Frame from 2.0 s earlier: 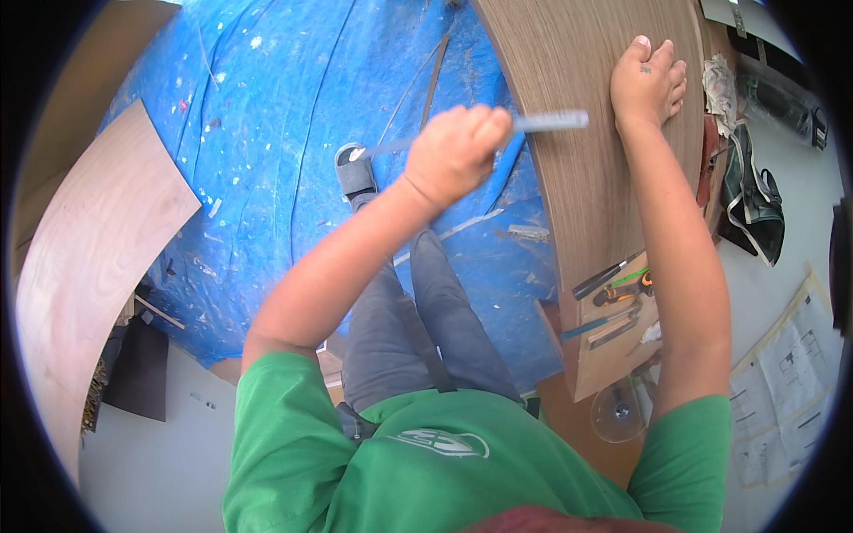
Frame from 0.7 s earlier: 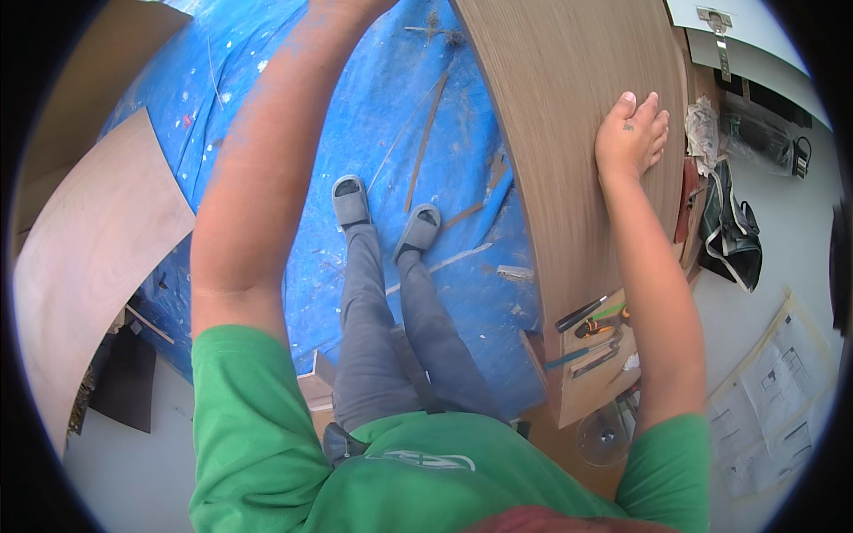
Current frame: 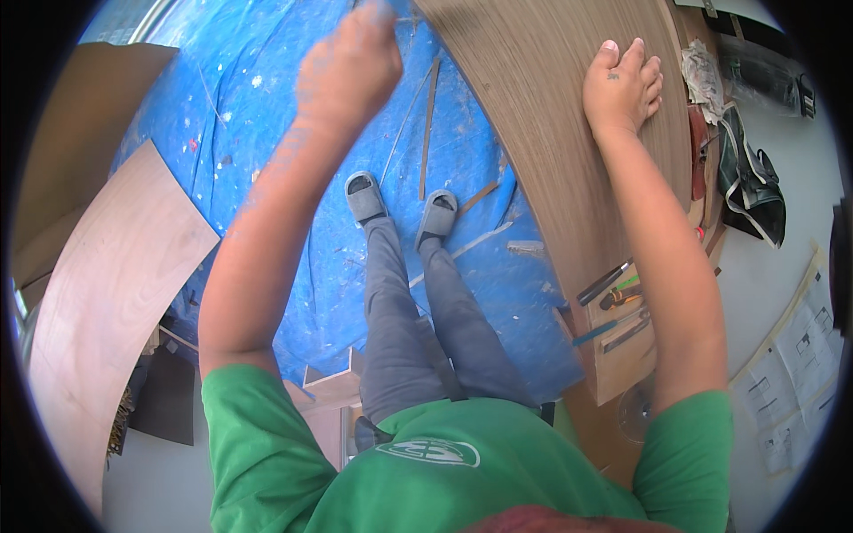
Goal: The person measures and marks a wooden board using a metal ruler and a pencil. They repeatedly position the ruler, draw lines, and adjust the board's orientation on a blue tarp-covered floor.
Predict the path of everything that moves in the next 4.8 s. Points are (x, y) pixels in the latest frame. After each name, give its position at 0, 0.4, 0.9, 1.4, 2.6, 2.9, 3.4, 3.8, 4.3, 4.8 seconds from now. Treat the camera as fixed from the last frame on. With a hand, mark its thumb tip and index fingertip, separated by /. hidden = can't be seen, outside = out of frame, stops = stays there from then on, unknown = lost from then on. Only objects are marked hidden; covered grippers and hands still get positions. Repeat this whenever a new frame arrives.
steel ruler: (382, 11) (422, 162) (420, 79) (497, 165) (416, 83) (476, 201) (460, 117) (493, 220) (492, 243) (498, 230)
left hand: (388, 37)/(383, 30) (453, 156)/(456, 147) (457, 93)/(430, 101) (527, 195)/(487, 176) (418, 95)/(401, 92) (472, 214)/(472, 209) (460, 143)/(450, 141) (484, 222)/(485, 214) (488, 247)/(491, 243) (494, 234)/(494, 230)

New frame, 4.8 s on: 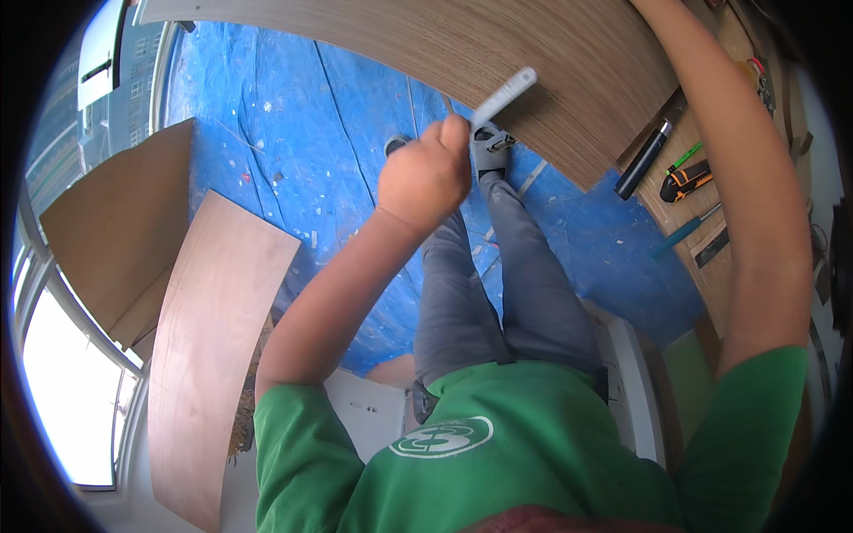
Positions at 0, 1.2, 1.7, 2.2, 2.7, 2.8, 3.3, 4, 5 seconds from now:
steel ruler: (460, 135) (490, 154) (359, 91) (462, 263) (537, 288) (549, 277) (566, 238) (596, 158) outside
left hand: (459, 141)/(453, 136) (503, 165)/(490, 155) (363, 88)/(371, 71) (497, 250)/(490, 245) (539, 294)/(526, 288) (534, 278)/(521, 266) (594, 184)/(605, 157) (553, 186)/(562, 161) (559, 161)/(614, 143)

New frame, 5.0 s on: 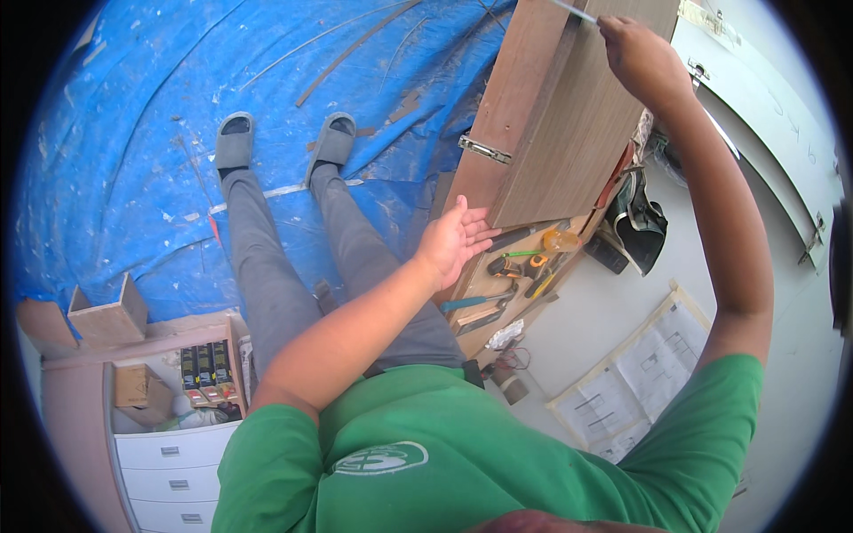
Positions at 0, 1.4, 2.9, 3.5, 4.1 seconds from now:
steel ruler: (606, 27) (526, 251) (567, 206) (594, 189) (601, 53)
left hand: (459, 192)/(480, 212) (371, 168)/(363, 142) (481, 240)/(501, 205) (566, 21)/outside (503, 206)/(516, 159)
right hand: (605, 37)/(599, 27) (531, 258)/(526, 244) (558, 213)/(552, 208) (589, 192)/(581, 175) (593, 61)/(596, 52)

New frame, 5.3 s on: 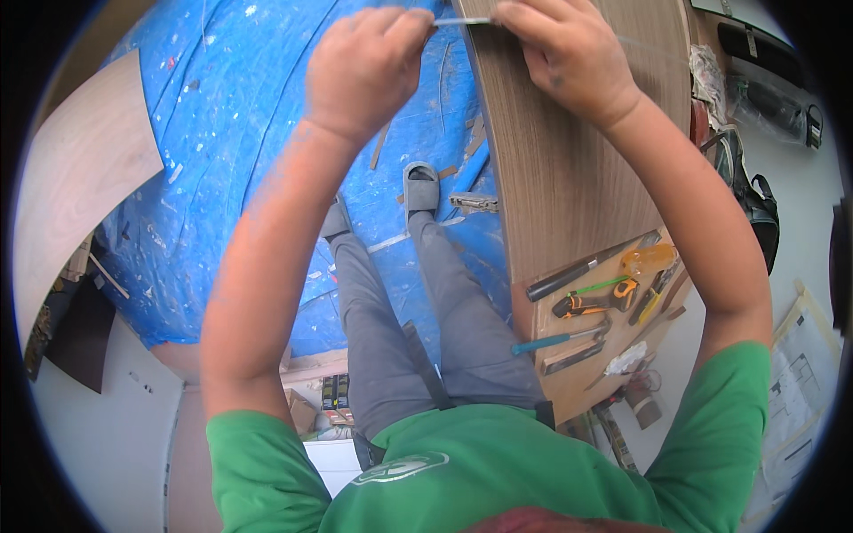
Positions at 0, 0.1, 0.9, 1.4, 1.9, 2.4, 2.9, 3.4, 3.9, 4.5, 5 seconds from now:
steel ruler: (546, 24) (512, 6) (544, 139) (567, 153) (581, 136) (538, 36) outside outside (567, 142) outside outside
left hand: (419, 55)/(427, 42) (420, 25)/(427, 12) (440, 165)/(453, 147) (484, 177)/(444, 106) outside (414, 72)/(427, 37) outside outside (453, 193)/(458, 148) (407, 1)/outside outside
right hand: (529, 60)/(516, 50) (525, 27)/(511, 20) (529, 155)/(521, 146) (584, 172)/(572, 155) (588, 152)/(581, 134) (543, 53)/(514, 25) outside outside (571, 163)/(555, 133) outside outside

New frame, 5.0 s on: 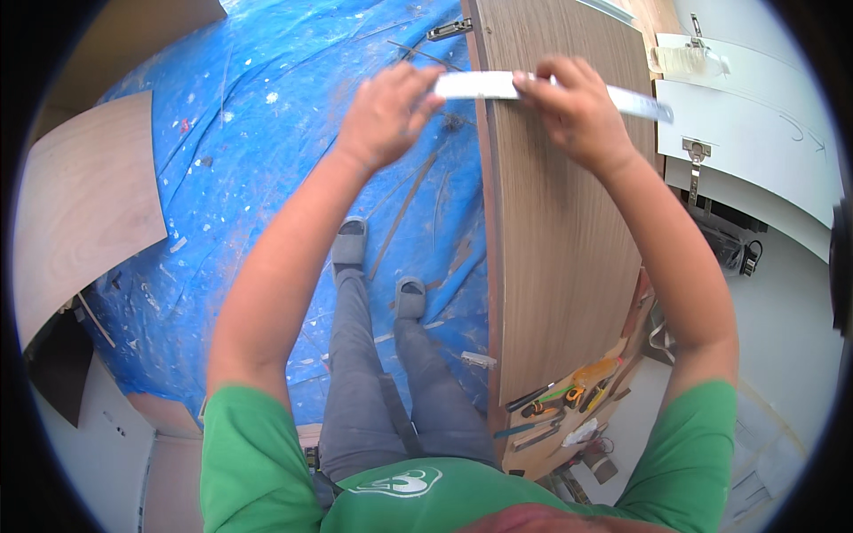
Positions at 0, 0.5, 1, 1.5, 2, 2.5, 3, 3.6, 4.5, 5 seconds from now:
steel ruler: (546, 88) outside outside (545, 19) outside outside outside (538, 0) (605, 52) (591, 105)
left hand: (439, 104)/(442, 73) (435, 239)/(409, 189) (389, 273)/(370, 239) (418, 289)/(407, 258) (528, 298)/(511, 249) (529, 297)/(509, 248) (529, 298)/(510, 250) (527, 297)/(511, 250) (532, 205)/(535, 153) (492, 15)/outside
right hand: (540, 104)/(519, 84) (561, 8)/outside outside (514, 28)/(517, 7) (508, 14)/outside outside outside (503, 3)/outside (596, 57)/(603, 64) (581, 103)/(594, 101)

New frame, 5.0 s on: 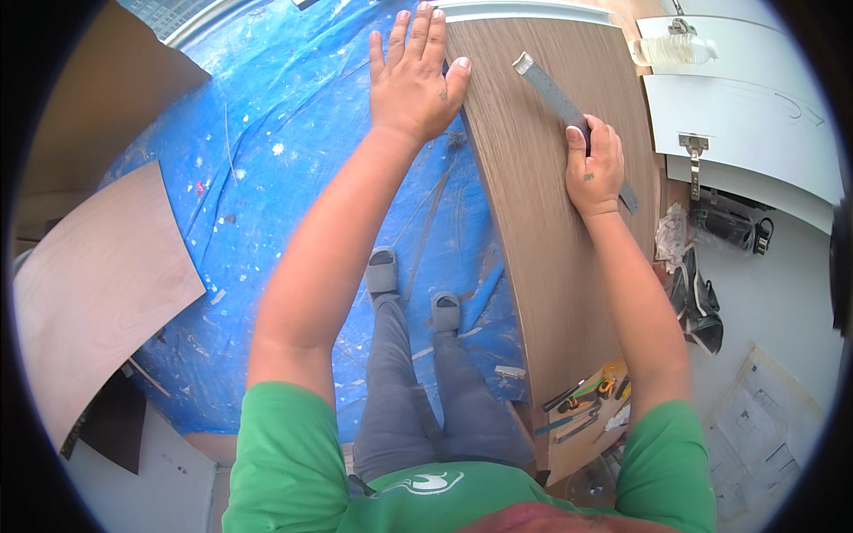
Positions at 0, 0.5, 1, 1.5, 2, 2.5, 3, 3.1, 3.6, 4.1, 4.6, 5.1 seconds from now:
steel ruler: (580, 127) (579, 131) (573, 136) (528, 109) (512, 79) (501, 54) (493, 42) (495, 50) (494, 40) (500, 51) (497, 40) (501, 55)
left hand: (465, 61)/(440, 14) (455, 62)/(433, 17) (405, 24)/(405, 38) (399, 77)/(384, 73) (453, 108)/(424, 88) (441, 85)/(417, 65) (436, 74)/(412, 56) (438, 79)/(414, 62) (439, 68)/(414, 54) (443, 74)/(416, 59) (444, 66)/(417, 51) (448, 78)/(421, 62)
right hand: (569, 129)/(583, 119) (562, 130)/(577, 121) (559, 139)/(571, 123) (522, 127)/(519, 95) (501, 96)/(483, 67) (491, 70)/(472, 47) (486, 60)/(468, 39) (488, 64)/(469, 44) (486, 59)/(468, 39) (491, 64)/(473, 45) (492, 61)/(471, 40) (495, 68)/(475, 48)

